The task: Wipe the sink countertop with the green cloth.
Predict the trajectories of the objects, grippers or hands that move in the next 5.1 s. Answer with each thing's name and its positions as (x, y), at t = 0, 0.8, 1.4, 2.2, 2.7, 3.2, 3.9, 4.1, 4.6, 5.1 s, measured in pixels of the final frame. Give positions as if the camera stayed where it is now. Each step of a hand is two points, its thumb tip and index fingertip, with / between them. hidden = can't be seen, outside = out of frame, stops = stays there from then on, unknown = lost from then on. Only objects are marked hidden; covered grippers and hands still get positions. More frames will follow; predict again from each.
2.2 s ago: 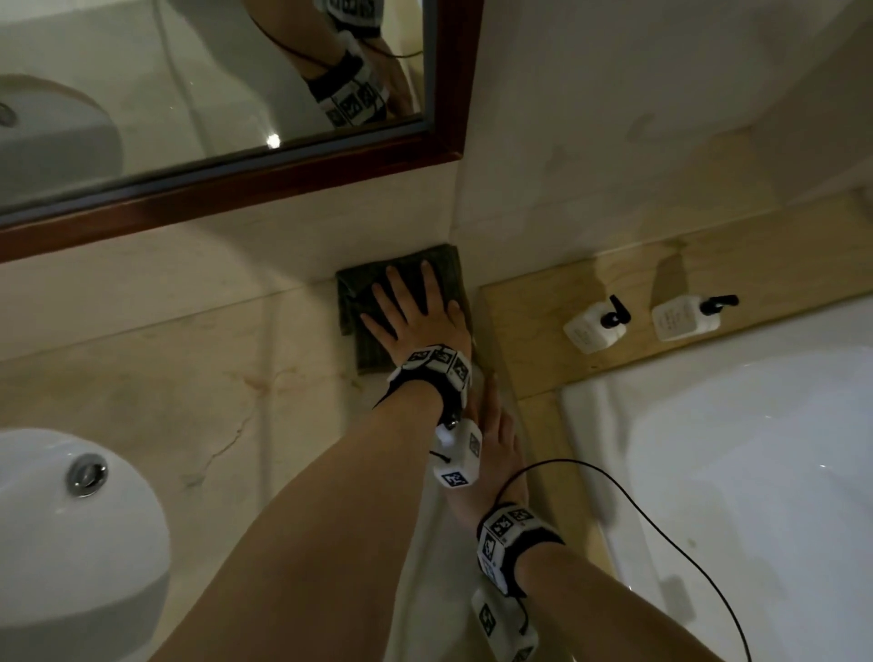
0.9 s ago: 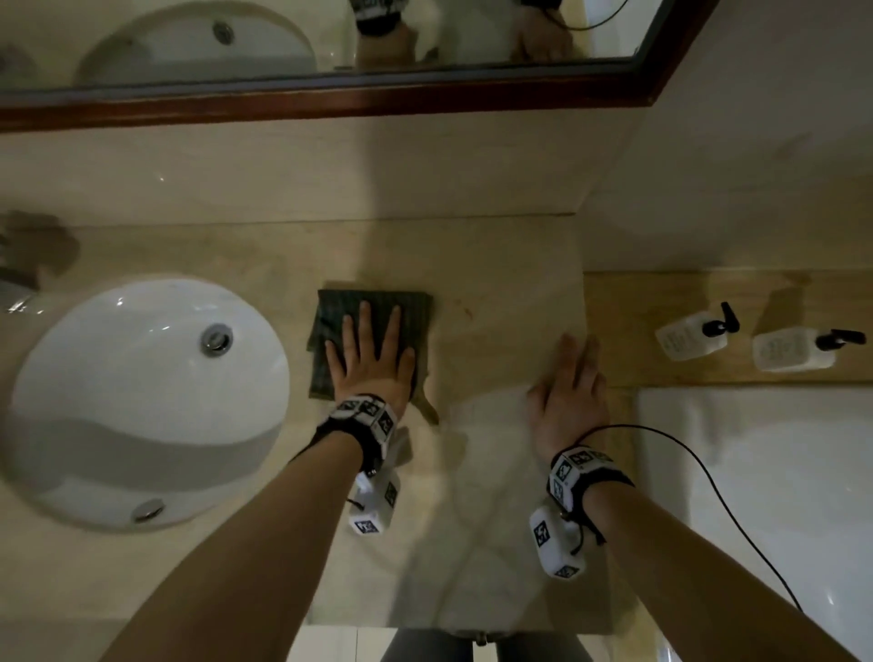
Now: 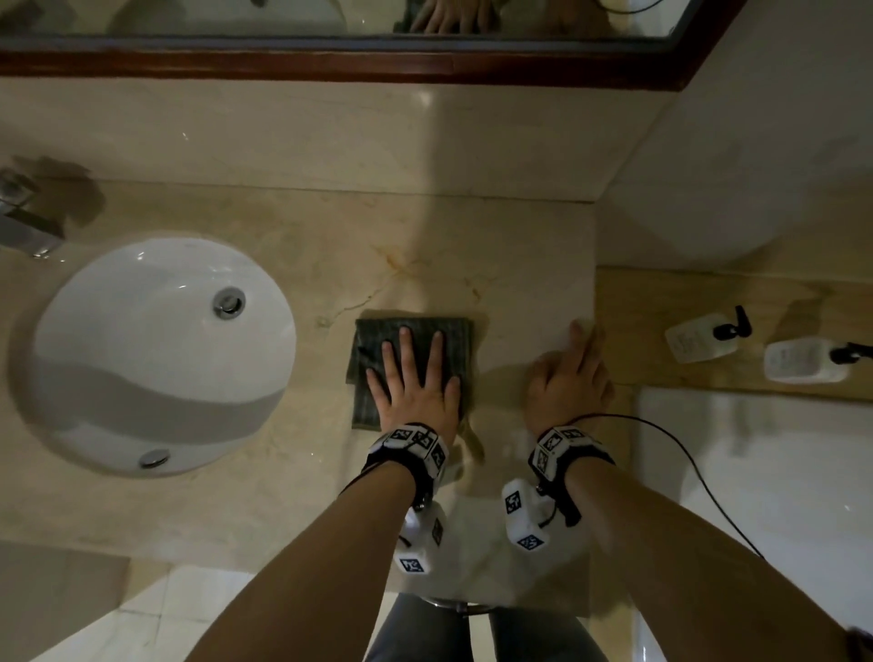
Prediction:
dark green folded cloth: (412, 374) (449, 239) (445, 263) (425, 400) (435, 333) (457, 242) (450, 272) (440, 326) (432, 407) (466, 303)
left hand: (456, 374)/(433, 332) (494, 237)/(475, 201) (486, 273)/(472, 232) (469, 414)/(451, 367) (480, 337)/(460, 294) (503, 242)/(483, 205) (490, 287)/(480, 245) (477, 345)/(468, 300) (473, 427)/(463, 377) (508, 316)/(497, 272)

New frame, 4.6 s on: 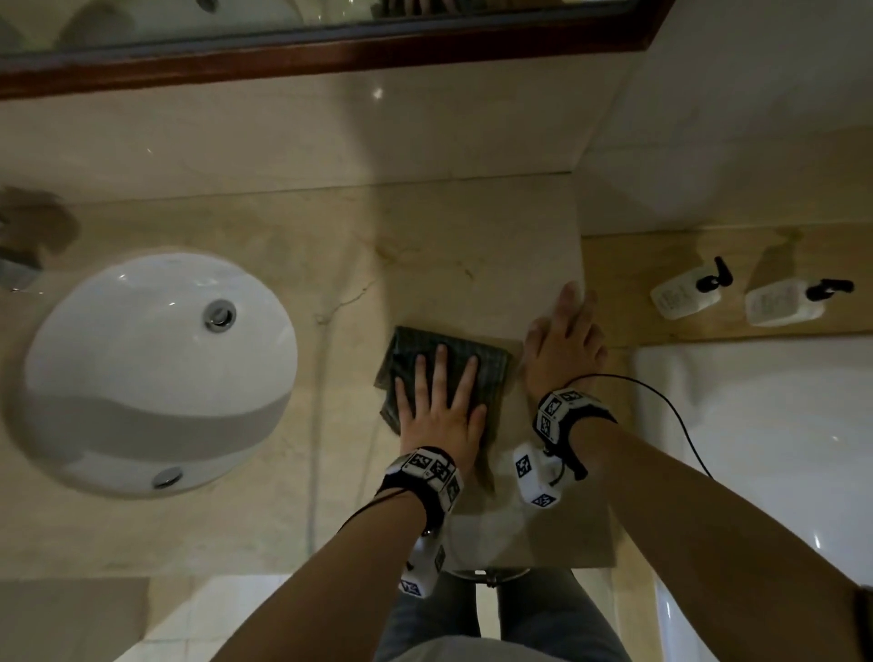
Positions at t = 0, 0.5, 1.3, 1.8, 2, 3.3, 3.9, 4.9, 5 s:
dark green folded cloth: (441, 388) (461, 284) (464, 258) (465, 393) (472, 395) (389, 393) (370, 399) (439, 364) (417, 370)
left hand: (483, 402)/(468, 355) (503, 291)/(487, 249) (505, 267)/(490, 226) (515, 409)/(493, 364) (494, 431)/(456, 376) (266, 494)/(216, 473) stops
right hand: (537, 326)/(573, 289) (537, 328)/(573, 290) (534, 332)/(571, 293) (526, 350)/(545, 296) (461, 391)/(447, 344) (350, 419)/(347, 374) (334, 427)/(330, 382) (396, 374)/(407, 332) (369, 378)/(385, 337)

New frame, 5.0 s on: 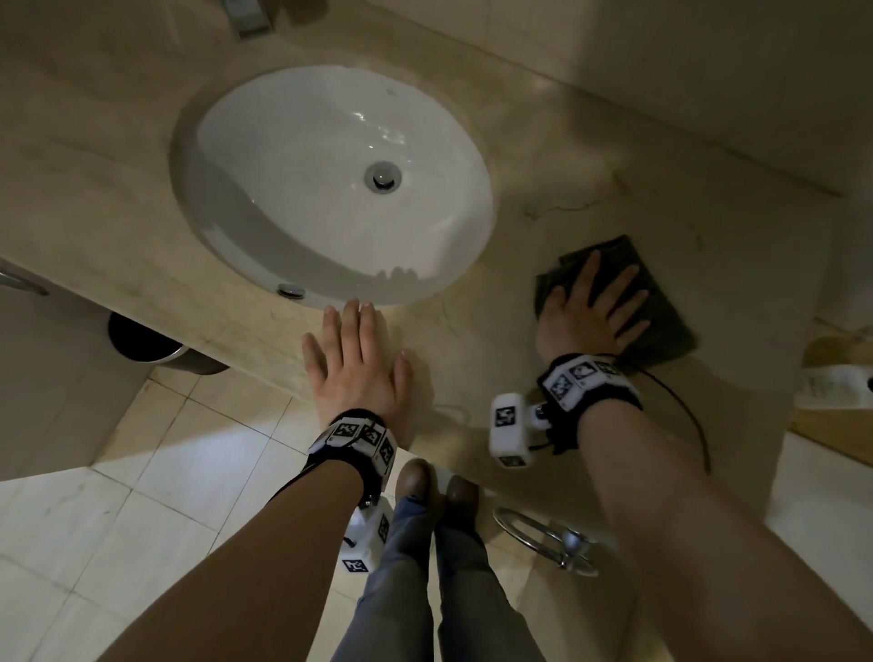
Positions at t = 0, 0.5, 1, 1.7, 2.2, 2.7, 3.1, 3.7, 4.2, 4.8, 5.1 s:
dark green folded cloth: (614, 306) (634, 305) (485, 388) (496, 426) (684, 516) (569, 452) (669, 499) (543, 451) (608, 430) (706, 419) (669, 395)
left hand: (400, 351)/(362, 307) (400, 349)/(362, 305) (397, 351)/(362, 303) (397, 359)/(366, 308) (394, 359)/(363, 307) (397, 359)/(366, 308) (397, 359)/(365, 307) (398, 357)/(366, 305) (400, 361)/(367, 308) (514, 354)/(521, 292) (525, 359)/(528, 303)
right hand: (556, 291)/(593, 259) (575, 305)/(599, 263) (430, 398)/(444, 351) (438, 417)/(471, 377) (628, 496)/(661, 461) (504, 434)/(548, 402) (611, 474)/(653, 443) (496, 456)/(513, 408) (547, 402)/(595, 376) (643, 400)/(680, 363) (603, 376)/(645, 341)

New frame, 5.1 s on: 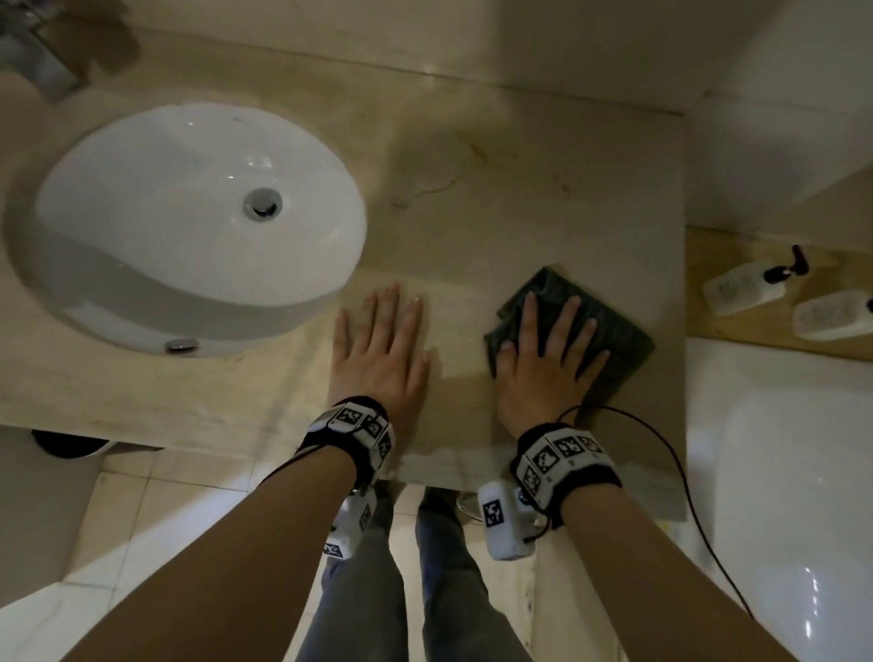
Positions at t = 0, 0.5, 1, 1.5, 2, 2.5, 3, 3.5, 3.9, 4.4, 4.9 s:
dark green folded cloth: (569, 343) (575, 300) (542, 293) (538, 263) (517, 282) (489, 213) (488, 296) (460, 204) (481, 280) (450, 210) (442, 205)
left hand: (425, 348)/(413, 293) (424, 353)/(414, 295) (423, 361)/(412, 304) (423, 362)/(411, 303) (423, 365)/(411, 309) (425, 362)/(411, 307) (421, 368)/(412, 311) (425, 362)/(409, 307) (424, 368)/(408, 310) (426, 367)/(410, 315) (416, 360)/(410, 311)
right hand: (507, 342)/(536, 298) (534, 298)/(544, 261) (493, 306)/(506, 262) (482, 255)/(513, 216) (478, 310)/(486, 277) (444, 234)/(453, 191) (445, 331)/(448, 289) (417, 230)/(421, 184) (442, 314)/(444, 271) (410, 234)/(413, 189) (464, 201)/(467, 161)

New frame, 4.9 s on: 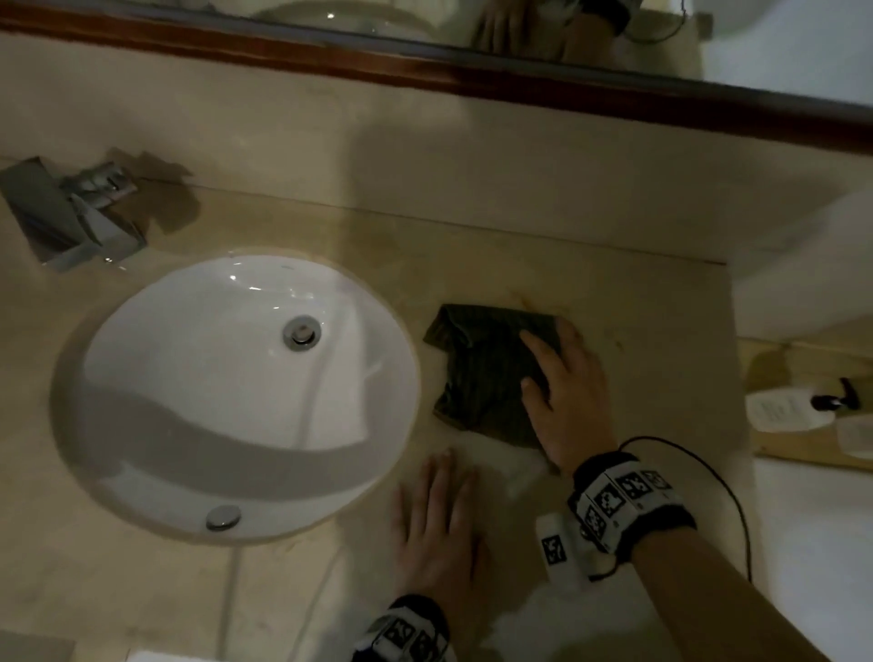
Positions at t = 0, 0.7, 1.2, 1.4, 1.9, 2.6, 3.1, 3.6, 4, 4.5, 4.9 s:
dark green folded cloth: (501, 375) (500, 370) (467, 323) (489, 341) (515, 346) (489, 296) (429, 265) (308, 239) (325, 252) (364, 255) (293, 237)
left hand: (476, 544)/(465, 478) (543, 375)/(536, 323) (512, 319)/(495, 273) (535, 340)/(520, 289) (560, 355)/(555, 303) (526, 316)/(543, 279) (466, 277)/(480, 246) (342, 254)/(358, 225) (369, 262)/(374, 226) (396, 269)/(412, 238) (335, 252)/(345, 220)
right hand: (524, 375)/(525, 331) (582, 363)/(605, 324) (583, 364)/(610, 323) (582, 363)/(608, 323) (585, 364)/(608, 325) (567, 357)/(598, 300) (525, 319)/(554, 276) (439, 300)/(475, 265) stops

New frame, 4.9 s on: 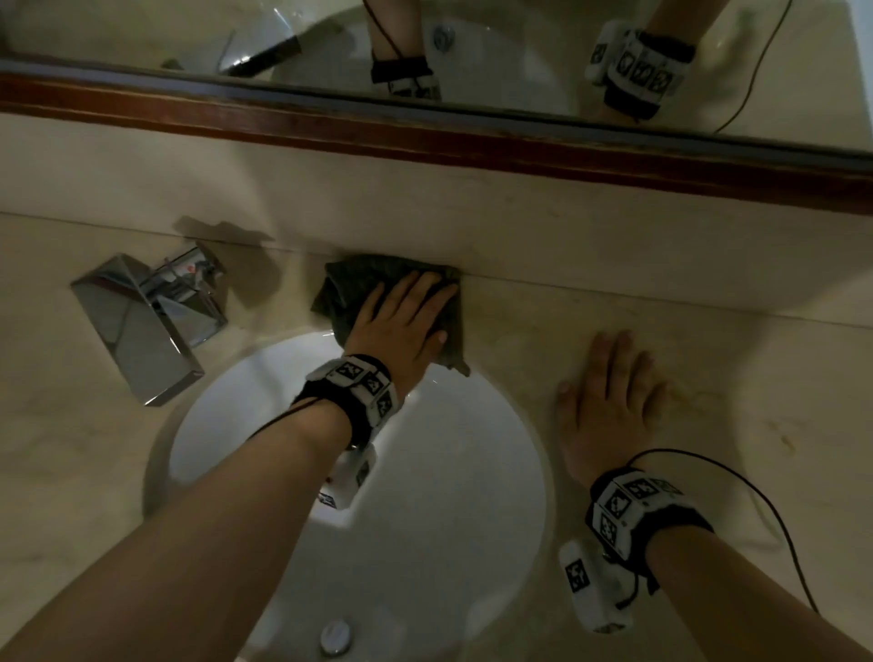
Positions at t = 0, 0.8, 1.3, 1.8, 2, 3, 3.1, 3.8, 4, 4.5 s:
dark green folded cloth: (391, 311) (647, 358) (659, 360) (763, 369) (842, 379) (832, 376) (843, 379) (842, 382) (827, 377) (842, 382)
left hand: (442, 329)/(448, 286) (738, 375)/(735, 330) (648, 354)/(641, 305) (760, 362)/(756, 316) outside/(843, 330) (830, 380)/(831, 322) (841, 379)/(839, 324) (851, 376)/(840, 325) (840, 374)/(829, 324) (861, 383)/(843, 329)
right hand: (565, 386)/(601, 341) (781, 441)/(797, 378) (694, 366)/(709, 311) (798, 355)/(806, 328) outside (864, 361)/outside outside (870, 376)/outside (847, 366)/(863, 330) (872, 367)/outside

